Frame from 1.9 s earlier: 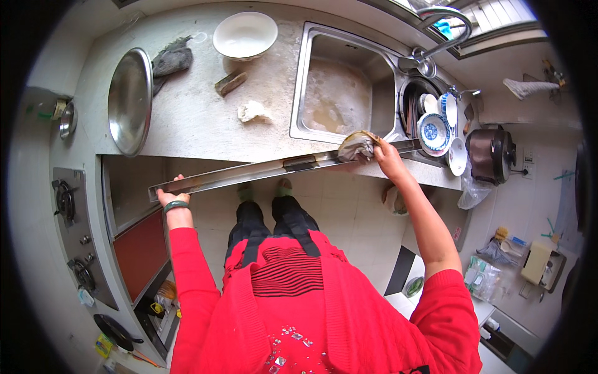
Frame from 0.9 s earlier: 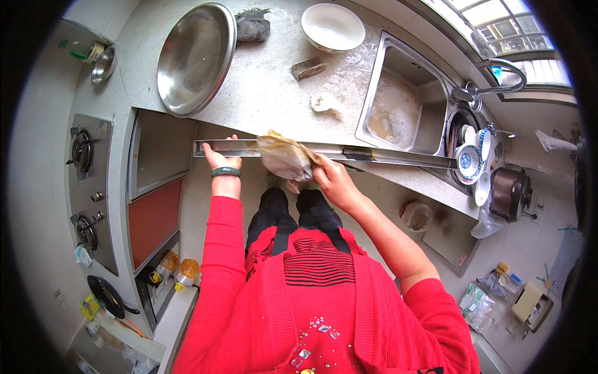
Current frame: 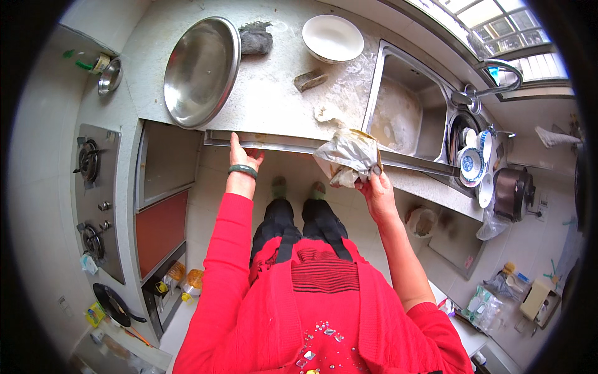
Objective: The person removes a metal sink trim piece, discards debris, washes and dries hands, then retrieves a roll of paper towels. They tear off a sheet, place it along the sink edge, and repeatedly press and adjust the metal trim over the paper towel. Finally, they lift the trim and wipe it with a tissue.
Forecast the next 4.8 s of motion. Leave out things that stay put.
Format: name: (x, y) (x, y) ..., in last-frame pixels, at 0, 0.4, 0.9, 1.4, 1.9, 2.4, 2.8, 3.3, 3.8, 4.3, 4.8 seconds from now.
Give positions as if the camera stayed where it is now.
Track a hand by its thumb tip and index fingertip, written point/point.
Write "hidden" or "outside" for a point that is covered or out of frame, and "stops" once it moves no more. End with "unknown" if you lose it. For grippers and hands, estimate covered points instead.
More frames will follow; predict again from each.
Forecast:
long metal trim channel: (313, 146) (345, 136) stops
large grease-soaked paper towel: (349, 156) (322, 160) (241, 243) (226, 362) outside outside outside outside outside outside outside
left hand: (231, 131)/(244, 136) (242, 175)/(245, 175) (246, 296)/(236, 296) (272, 373)/(269, 372) outside outside outside outside outside outside outside
right hand: (372, 169)/(364, 165) (346, 170)/(338, 165) (262, 236)/(253, 235) (229, 359)/(225, 357) outside outside outside outside outside outside outside

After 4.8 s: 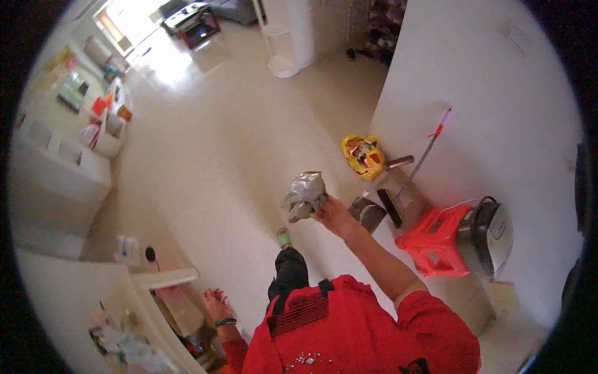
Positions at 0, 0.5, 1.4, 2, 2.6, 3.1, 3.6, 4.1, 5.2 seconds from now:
large grease-soaked paper towel: (306, 195) (341, 133) (358, 145) (370, 146) (363, 146) (363, 151) (363, 145) (363, 137) hidden
left hand: (205, 290)/(208, 289) (213, 150)/(213, 155) (242, 123)/(240, 127) (250, 126)/(247, 131) (253, 126)/(250, 130) (257, 129)/(254, 132) (265, 121)/(262, 125) (270, 96)/(268, 99) (462, 256)/(457, 257)
right hand: (323, 200)/(314, 194) (348, 142)/(349, 140) (364, 155)/(371, 159) (372, 155)/(382, 158) (359, 156)/(362, 155) (362, 157)/(367, 160) (363, 150)/(369, 154) (339, 159)/(345, 164) (357, 371)/(370, 363)

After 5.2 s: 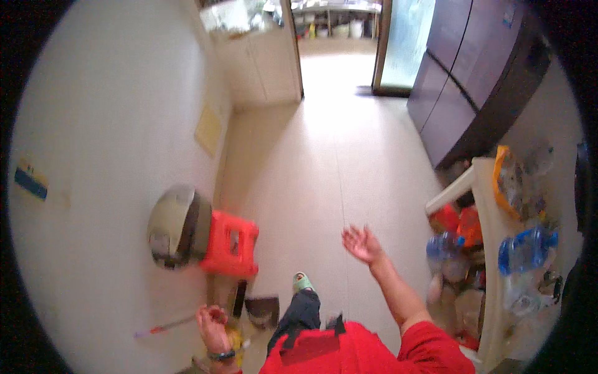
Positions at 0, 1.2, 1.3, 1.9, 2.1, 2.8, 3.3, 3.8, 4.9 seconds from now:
small crumpled white tissue: hidden hidden hidden hidden hidden (322, 4) (322, 4) (322, 7) (308, 7)
left hand: (201, 310)/(205, 306) (300, 55)/(300, 58) (306, 43)/(305, 46) (324, 20)/(323, 22) (318, 19)/(317, 21) (317, 7)/(317, 8) (312, 5)/(312, 6) (308, 7)/(308, 8) (308, 9)/(308, 11)
right hand: (366, 227)/(349, 226) (369, 77)/(368, 80) (375, 81)/(375, 84) (378, 68)/(377, 69) (362, 42)/(362, 45) (374, 43)/(374, 45) (334, 2)/(334, 3) (325, 7)/(324, 7) (313, 8)/(310, 8)

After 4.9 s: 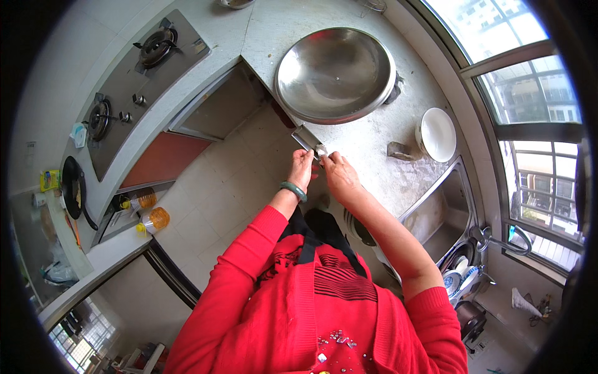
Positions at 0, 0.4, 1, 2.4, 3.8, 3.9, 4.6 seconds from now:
long metal trim channel: (364, 201) (367, 199) (374, 203) (376, 226) (366, 223) (366, 223) (364, 218)
small crumpled white tissue: (320, 151) (318, 147) (316, 145) (397, 235) (430, 283) (430, 282) (384, 232)
left hand: (311, 150)/(309, 151) (303, 140)/(291, 133) (301, 130)/(300, 128) (273, 121)/(269, 113) (262, 112)/(258, 104) stops
right hand: (329, 171)/(325, 160) (325, 167)/(323, 155) (312, 163)/(320, 152) (388, 249)/(393, 242) (423, 277)/(420, 281) (422, 276)/(420, 280) (383, 238)/(384, 235)

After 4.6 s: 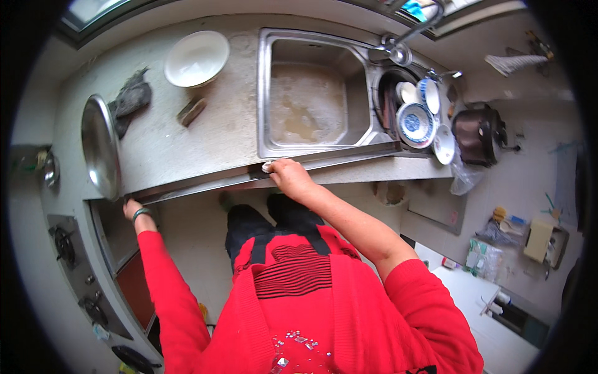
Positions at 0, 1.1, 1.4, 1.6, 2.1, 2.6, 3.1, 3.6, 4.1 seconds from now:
small crumpled white tissue: (267, 167) (215, 210) (190, 288) (190, 330) (221, 369) outside outside outside outside
left hand: (130, 198)/(128, 195) (180, 273)/(186, 269) (226, 331)/(229, 325) (258, 354)/(259, 347) (295, 364)/(295, 357) outside/(302, 371) outside outside outside
right hand: (274, 173)/(274, 168) (223, 209)/(212, 198) (197, 290)/(182, 281) (198, 329)/(186, 326) (213, 370)/(219, 370) outside outside outside outside

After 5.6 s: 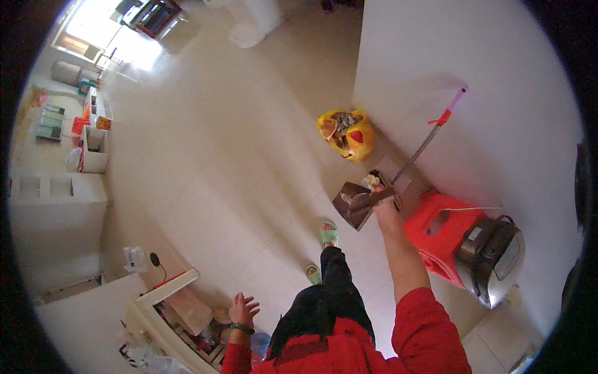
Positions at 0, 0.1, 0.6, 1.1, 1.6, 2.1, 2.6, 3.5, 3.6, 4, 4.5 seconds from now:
left hand: (239, 293)/(241, 292) (238, 289)/(240, 290) (236, 268)/(237, 269) (278, 259)/(279, 251) outside/(400, 370) outside outside outside outside outside unknown
right hand: (377, 184)/(377, 181) (370, 170)/(369, 169) (368, 178)/(365, 181) (424, 302)/(418, 289) outside outside outside outside outside outside outside

